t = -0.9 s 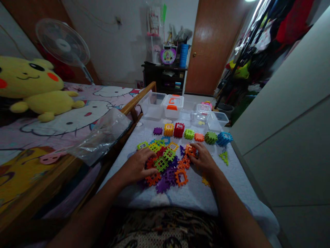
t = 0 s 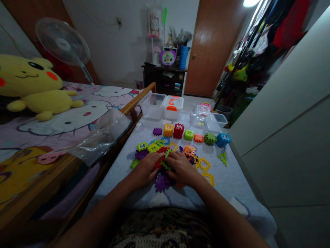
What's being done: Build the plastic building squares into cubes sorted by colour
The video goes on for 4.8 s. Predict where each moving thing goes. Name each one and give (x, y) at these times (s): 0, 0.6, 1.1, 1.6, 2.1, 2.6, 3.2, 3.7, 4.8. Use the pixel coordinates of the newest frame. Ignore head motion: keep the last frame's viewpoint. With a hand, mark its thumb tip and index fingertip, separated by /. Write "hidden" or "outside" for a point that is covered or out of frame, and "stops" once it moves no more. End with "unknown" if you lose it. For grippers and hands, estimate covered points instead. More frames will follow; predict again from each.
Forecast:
orange lattice square: (189, 149) (189, 149) (189, 146) (189, 150) (188, 150) (198, 136) stops
orange window square: (157, 164) (158, 157) (157, 157) (154, 162) (154, 162) (154, 162) (154, 162) (154, 162) (156, 157)
green lattice square: (166, 164) (170, 160) (174, 160) stops
left hand: (157, 168)/(166, 155) (165, 156)/(167, 156) (163, 153)/(168, 148) (144, 145)/(143, 143) (142, 145)/(141, 143) (141, 145)/(141, 143) (142, 145)/(141, 143) (143, 146)/(142, 144) (156, 162)/(157, 149)
right hand: (168, 171)/(163, 163) (172, 160)/(170, 148) (186, 150)/(187, 140) (187, 155)/(188, 146) (187, 155)/(187, 147) (197, 141)/(198, 133) (197, 141)/(198, 136) (196, 142)/(194, 132) (182, 158)/(180, 153)

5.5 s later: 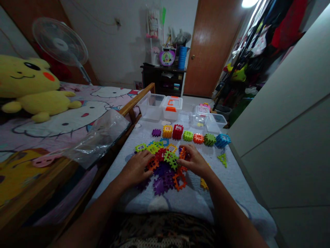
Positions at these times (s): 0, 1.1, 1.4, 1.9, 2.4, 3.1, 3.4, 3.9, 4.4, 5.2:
orange window square: (153, 163) (176, 153) (181, 148) (198, 136) stops
green lattice square: (172, 160) (173, 159) (173, 159) (173, 159) (173, 159) (171, 158) (180, 160) (170, 157) (187, 153) (185, 157)
left hand: (151, 170)/(155, 159) (176, 161)/(175, 152) (172, 160)/(173, 150) (148, 143)/(146, 141) (151, 149)/(151, 146) (155, 154)/(153, 146) (154, 154)/(153, 144) (154, 154)/(155, 145) (155, 152)/(159, 145) (155, 146)/(159, 145)
right hand: (178, 161)/(179, 147) (175, 160)/(174, 148) (178, 157)/(178, 145) (200, 139)/(198, 134) (193, 143)/(191, 133) (171, 168)/(171, 151) (181, 164)/(180, 154) (169, 165)/(169, 153) (188, 158)/(187, 147) (185, 164)/(184, 152)

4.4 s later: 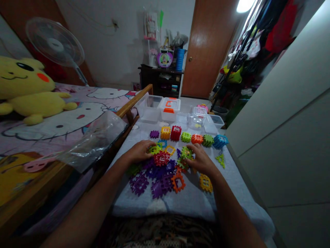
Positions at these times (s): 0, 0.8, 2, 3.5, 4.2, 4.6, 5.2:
green lattice square: (185, 155) (183, 158) (161, 165) (162, 164) (173, 158) (206, 140) (208, 138)
left hand: (153, 154)/(157, 147) (153, 148)/(157, 147) (148, 148)/(147, 146) (147, 148)/(147, 147) (147, 148)/(147, 147) (160, 170)/(165, 157) (159, 170)/(166, 158)
right hand: (186, 160)/(185, 148) (183, 165)/(182, 153) (162, 173)/(162, 159) (163, 170)/(164, 158) (174, 165)/(171, 152) (204, 145)/(203, 136) (210, 141)/(207, 134)

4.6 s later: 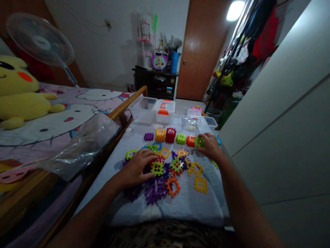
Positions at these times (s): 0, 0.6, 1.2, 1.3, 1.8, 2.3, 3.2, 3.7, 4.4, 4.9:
lime four-pane square: (157, 167) (158, 168) (157, 168) (157, 168) (162, 162) (174, 154) (181, 138) stops
green window square: (177, 165) (177, 165) (177, 165) (177, 165) (177, 165) (177, 165) (177, 165) (176, 165) (178, 166) (204, 141)
left hand: (155, 174)/(160, 160) (153, 173)/(161, 161) (152, 175)/(161, 163) (152, 175)/(161, 162) (157, 168)/(164, 148) (159, 162)/(159, 145) (144, 153)/(144, 150) (140, 160)/(139, 150) (136, 160)/(135, 149) (135, 158)/(134, 147)
right hand: (198, 147)/(197, 138) (204, 143)/(201, 135) (205, 142)/(201, 135) (205, 142)/(201, 135) (172, 169)/(167, 151) (177, 159)/(172, 148) (186, 140)/(184, 132) (178, 175)/(174, 157) (176, 174)/(175, 161) (203, 148)/(202, 139)

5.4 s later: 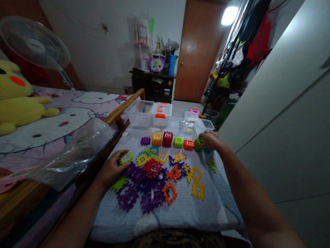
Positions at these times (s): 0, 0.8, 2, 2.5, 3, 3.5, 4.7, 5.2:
solid green square: (119, 184) (119, 184) (119, 174) (155, 166) (155, 164) (161, 160) (197, 142) (201, 143)
lime square with white window: (126, 158) (125, 159) (128, 162) (128, 162) (129, 157) (130, 159) (141, 153) (160, 164)
left hand: (131, 162)/(129, 151) (130, 163)/(129, 151) (117, 171)/(119, 173) (153, 160)/(156, 159) (136, 156)/(134, 154) (133, 164)/(135, 154) (144, 160)/(142, 147) (159, 173)/(162, 152)
right hand: (202, 145)/(199, 139) (190, 162)/(187, 160) (189, 163)/(186, 160) (189, 164)/(187, 160) (159, 172)/(158, 158) (159, 168)/(158, 156) (192, 147)/(189, 139) (164, 171)/(159, 157)

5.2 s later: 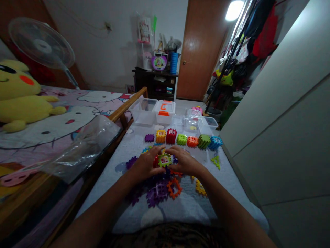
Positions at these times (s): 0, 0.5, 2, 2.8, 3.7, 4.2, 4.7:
lime square with white window: (165, 160) (183, 139) stops
red square with white window: (156, 164) (156, 164) (157, 164) (161, 165) (178, 156) (181, 154) (180, 153)
left hand: (164, 169)/(166, 148) (149, 148)/(150, 145) (145, 152)/(147, 148) (146, 156)/(147, 155) stops
right hand: (169, 167)/(163, 153) (185, 143)/(185, 136) (165, 163)/(161, 162) (177, 161)/(175, 157) (181, 153)/(179, 153) (180, 156)/(179, 152) (180, 159)/(181, 159)

